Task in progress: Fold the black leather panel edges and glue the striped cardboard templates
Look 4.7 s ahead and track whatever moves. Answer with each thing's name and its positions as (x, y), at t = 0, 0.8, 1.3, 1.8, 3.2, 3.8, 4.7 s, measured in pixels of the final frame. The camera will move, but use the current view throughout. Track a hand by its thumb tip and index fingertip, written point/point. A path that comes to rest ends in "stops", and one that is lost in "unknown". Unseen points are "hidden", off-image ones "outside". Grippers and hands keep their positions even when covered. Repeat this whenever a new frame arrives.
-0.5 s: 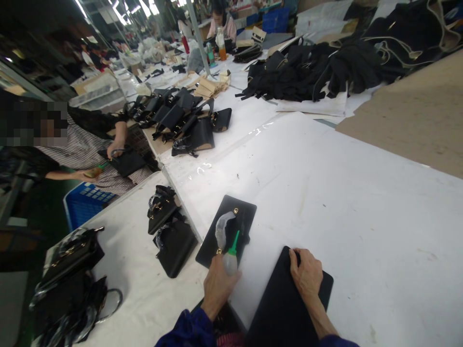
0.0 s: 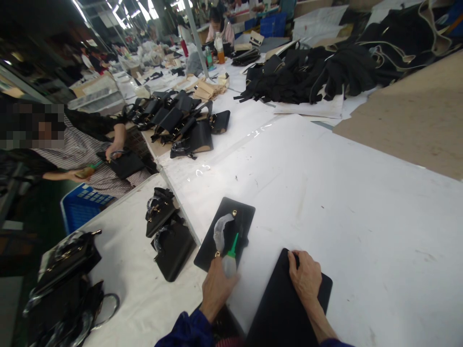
clear glue bottle with green nozzle: (229, 264) (231, 262) (194, 238) (202, 193) stops
plain black leather panel: (285, 308) (286, 305) (289, 298) (289, 288) (246, 275) (247, 271) (247, 276)
left hand: (234, 274)/(224, 260) (234, 272)/(225, 260) (206, 240)/(192, 229) (210, 194)/(204, 187) (225, 225)/(226, 212) stops
right hand: (289, 252)/(293, 255) (289, 252)/(292, 254) (289, 254)/(293, 254) (287, 255)/(293, 254) (231, 234)/(236, 241) (238, 224)/(242, 231) (233, 231)/(239, 239)

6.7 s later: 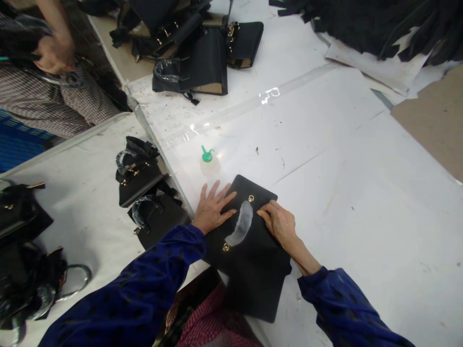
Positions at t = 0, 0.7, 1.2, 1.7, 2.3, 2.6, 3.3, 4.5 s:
plain black leather panel: (259, 268) (258, 265) (253, 285) (250, 268) (255, 245) (257, 246) (263, 249) (281, 320)
right hand: (258, 217)/(259, 221) (260, 216)/(262, 221) (261, 220)/(261, 225) (262, 214)/(262, 218) (263, 195)/(264, 198) (264, 201)/(265, 204) (262, 199)/(266, 200) (263, 263)/(264, 268)

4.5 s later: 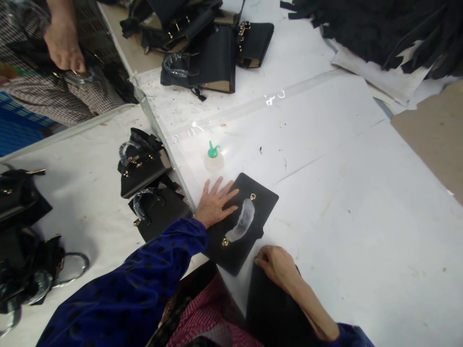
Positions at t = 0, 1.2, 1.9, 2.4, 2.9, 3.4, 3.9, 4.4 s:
plain black leather panel: (275, 310) (257, 280) (252, 274) (250, 283) (267, 292) (266, 287) (260, 283) (254, 280)
right hand: (260, 257)/(261, 262) (259, 228)/(261, 226) (259, 222)/(257, 221) (258, 226)/(257, 227) (261, 233)/(260, 234) (263, 237)/(260, 235) (254, 224)/(255, 227) (257, 222)/(256, 225)

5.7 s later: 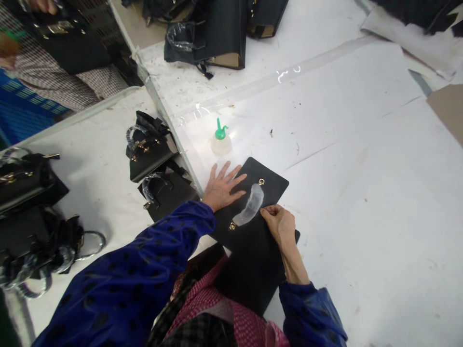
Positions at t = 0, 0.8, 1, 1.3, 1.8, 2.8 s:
plain black leather panel: (255, 265) (249, 261) (250, 260) (250, 261) (263, 253) (263, 270)
right hand: (263, 210)/(263, 213) (270, 214)/(270, 217) (270, 211)/(269, 215) (273, 216)/(273, 220) (268, 198)/(267, 201) (264, 212)/(263, 217)

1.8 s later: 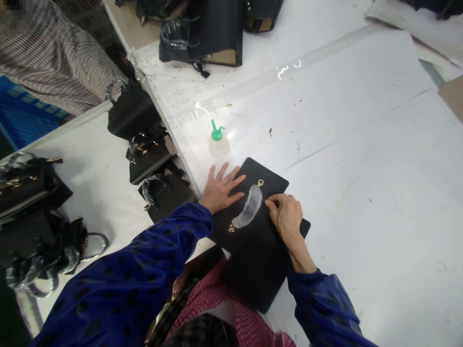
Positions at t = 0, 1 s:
plain black leather panel: (262, 255) (262, 272)
right hand: (267, 199)/(266, 202) (264, 213)/(263, 219)

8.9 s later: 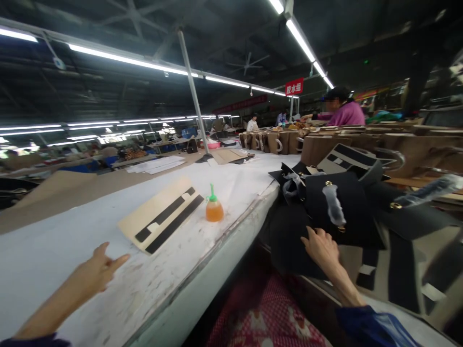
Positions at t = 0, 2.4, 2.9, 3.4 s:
striped cardboard template: (162, 216) (212, 235) (248, 240) (287, 278)
amber glue bottle with green nozzle: (214, 209) (307, 236) (310, 213) (329, 245)
left hand: (129, 252)/(116, 245) (207, 249)/(199, 235) (223, 249)/(219, 234) (259, 269)/(260, 258)
right hand: (304, 235)/(305, 229) (320, 231)/(298, 226) (324, 217)/(303, 200) (344, 256)/(331, 218)

